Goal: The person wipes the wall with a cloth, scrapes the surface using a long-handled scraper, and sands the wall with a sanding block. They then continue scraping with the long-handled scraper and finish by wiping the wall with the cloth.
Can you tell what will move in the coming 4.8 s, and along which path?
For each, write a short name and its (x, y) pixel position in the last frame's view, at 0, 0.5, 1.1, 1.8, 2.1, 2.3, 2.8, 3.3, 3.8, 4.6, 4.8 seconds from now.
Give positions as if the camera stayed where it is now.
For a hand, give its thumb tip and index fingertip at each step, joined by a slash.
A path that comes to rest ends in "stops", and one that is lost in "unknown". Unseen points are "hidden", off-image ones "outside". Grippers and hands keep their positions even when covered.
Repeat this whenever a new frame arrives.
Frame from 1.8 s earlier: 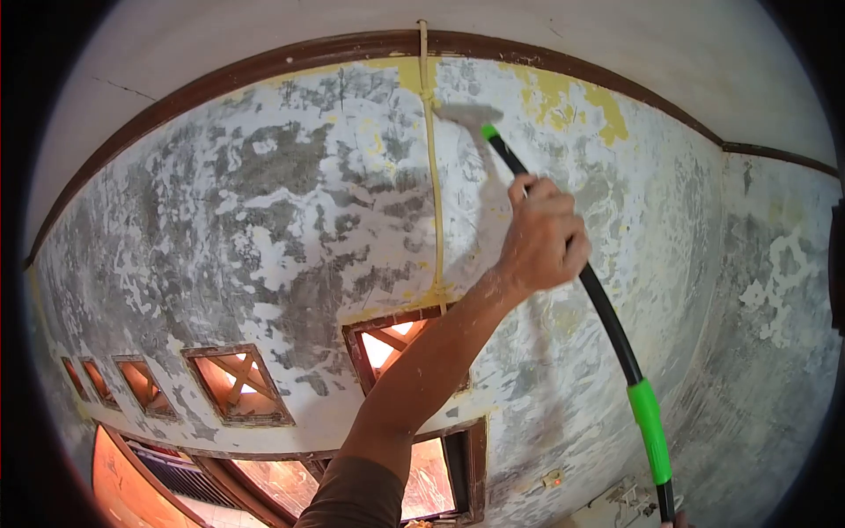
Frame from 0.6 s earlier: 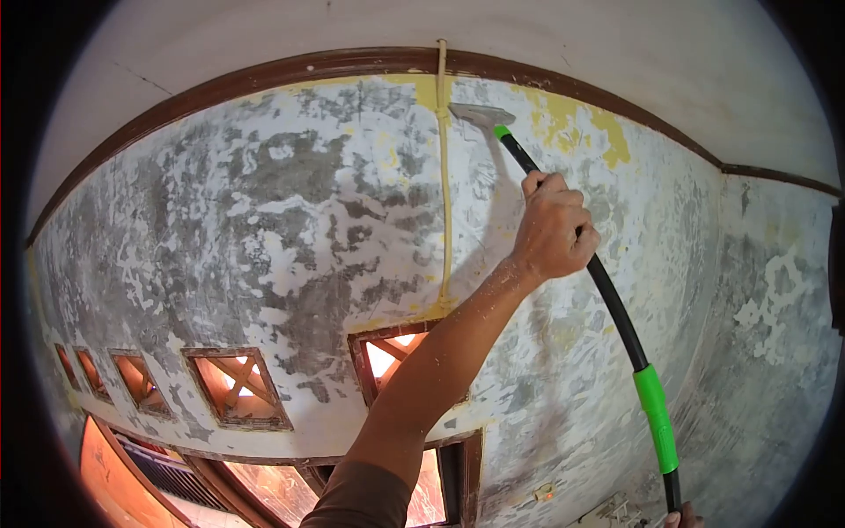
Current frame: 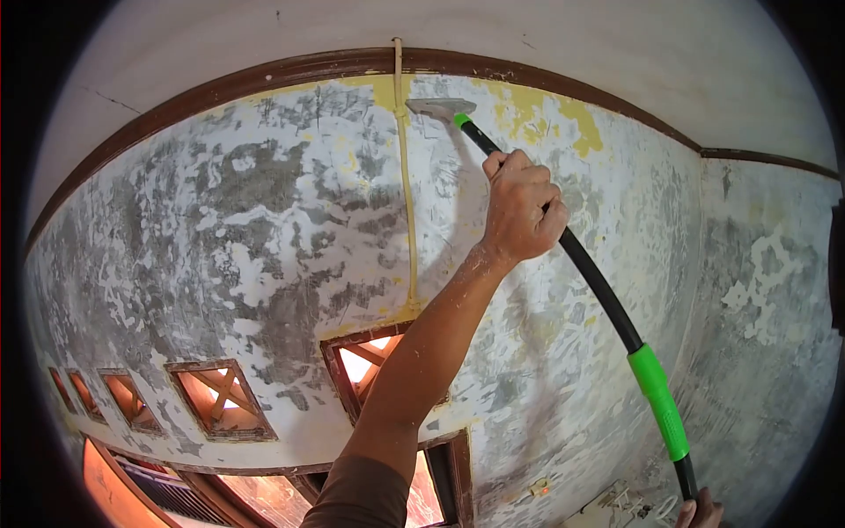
long-handled scraper with black and green pole: (591, 275) (588, 275) (575, 269) (561, 261) (569, 264) (562, 299) (592, 347) (621, 324) (630, 302) (641, 278) (645, 269)
left hand: (556, 202)/(548, 209) (552, 202)/(541, 209) (539, 189)/(529, 197) (531, 190)/(522, 200) (534, 186)/(527, 194) (533, 217)/(524, 224) (586, 282)/(576, 286) (608, 270)/(598, 276) (614, 245)/(606, 250) (624, 219)/(617, 220) (626, 212)/(617, 218)
right hand: (692, 499)/(689, 508) (686, 499)/(685, 505) (664, 503)/(663, 514) (642, 510)/(640, 520) (654, 506)/(650, 513) (629, 519)/(631, 522) outside (660, 511)/(649, 527) (661, 504)/(661, 513) (678, 478)/(668, 492) (685, 472)/(675, 489)

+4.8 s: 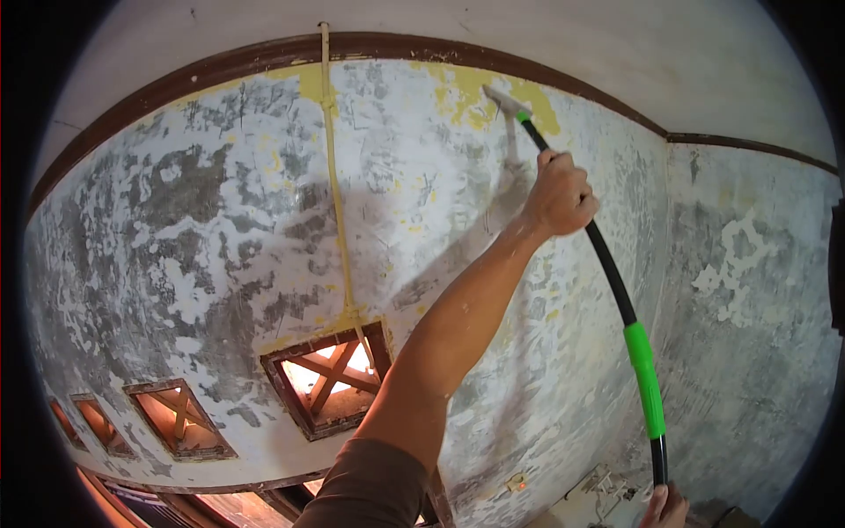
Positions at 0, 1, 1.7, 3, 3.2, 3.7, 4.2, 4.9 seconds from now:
long-handled scraper with black and green pole: (609, 264) hidden (614, 319) (630, 292) (627, 287) (606, 338) (585, 349) (603, 301)

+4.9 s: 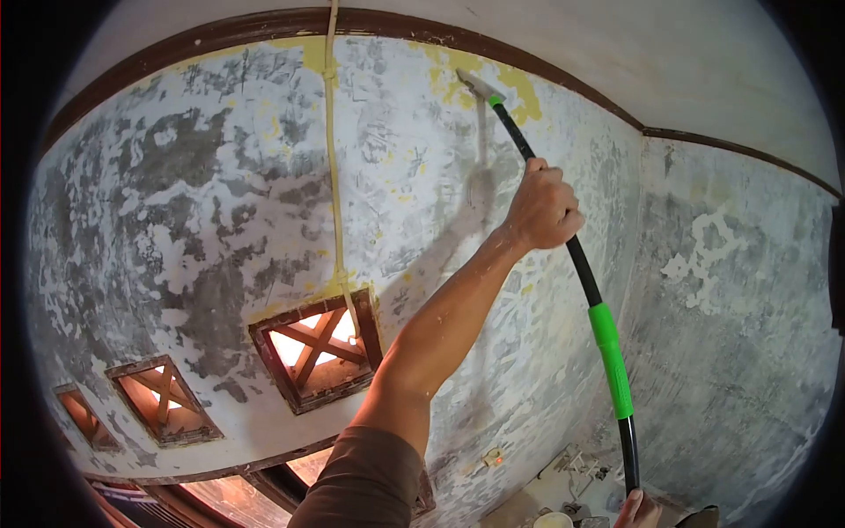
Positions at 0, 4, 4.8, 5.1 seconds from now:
long-handled scraper with black and green pole: (582, 268) hidden (404, 299) (420, 288)

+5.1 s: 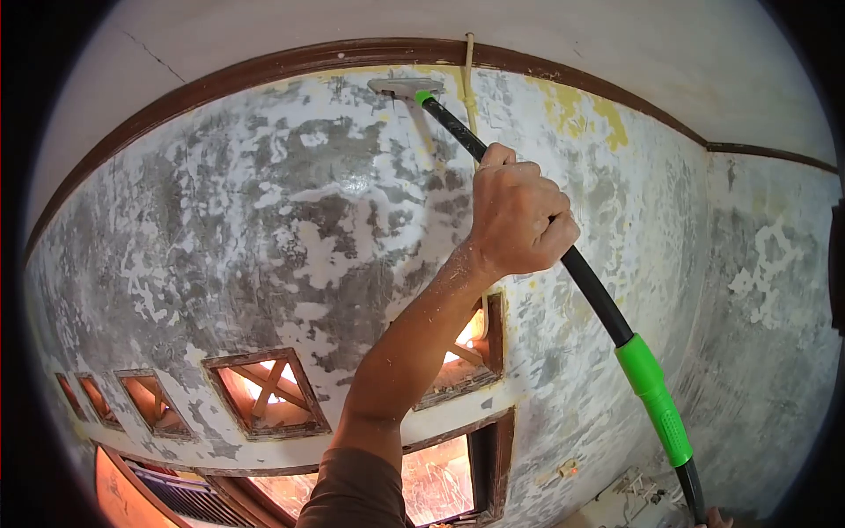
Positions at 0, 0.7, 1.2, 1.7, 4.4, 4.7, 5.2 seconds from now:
long-handled scraper with black and green pole: (585, 279) (592, 254) (563, 264) (558, 252) hidden hidden (569, 285)
left hand: (558, 207)/(547, 218) (563, 199)/(547, 206) (526, 197)/(508, 205) (509, 190)/(485, 198) unknown
right hand: (699, 520)/(699, 510) (718, 498)/(715, 506) (707, 501)/(708, 497) (727, 496)/(725, 499) unknown

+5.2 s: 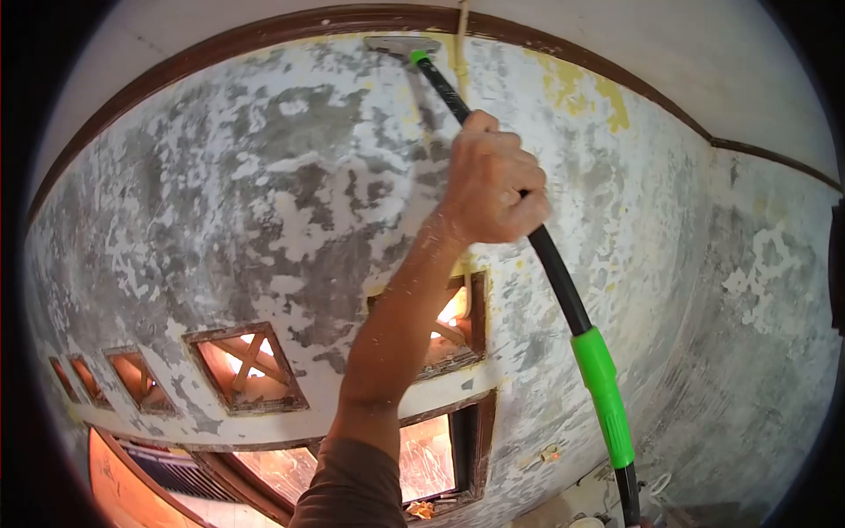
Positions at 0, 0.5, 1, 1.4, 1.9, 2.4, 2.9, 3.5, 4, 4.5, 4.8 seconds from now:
long-handled scraper with black and green pole: (554, 269) (549, 282) (523, 309) (549, 276) (518, 354) (563, 473) (578, 520) outside outside outside outside
left hand: (535, 196)/(518, 199) (532, 209)/(522, 211) (518, 223)/(503, 228) (535, 207)/(519, 205) (517, 271)/(505, 275) unknown
right hand: (631, 525)/(642, 525) (618, 527)/outside (587, 524)/outside (614, 524)/outside outside/(574, 526) unknown

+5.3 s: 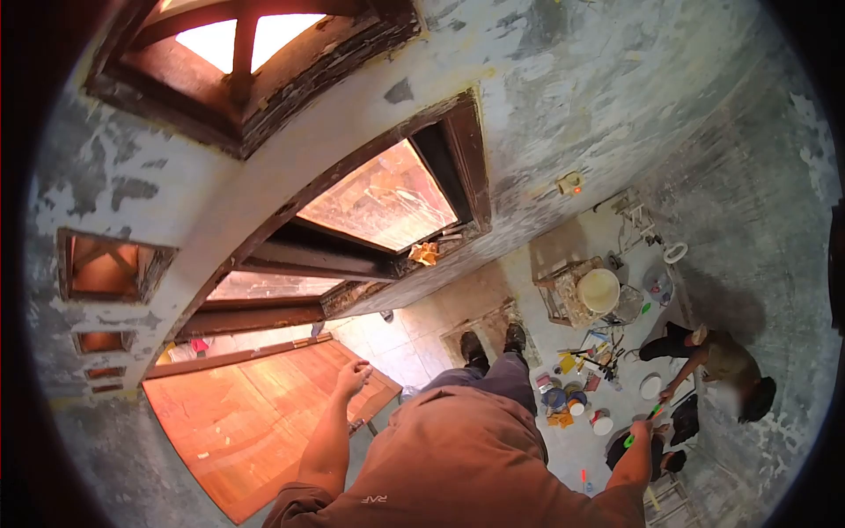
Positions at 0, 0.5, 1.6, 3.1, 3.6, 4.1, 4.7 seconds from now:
long-handled scraper with black and green pole: (652, 414) (677, 398) (677, 398) (677, 398) hidden hidden hidden
brown sanding block: hidden hidden hidden hidden (613, 291) (556, 304) (312, 335)
left hand: (372, 367)/(370, 364) (404, 351)/(400, 346) unknown
right hand: (634, 425)/(638, 423) (565, 362)/(567, 359) unknown

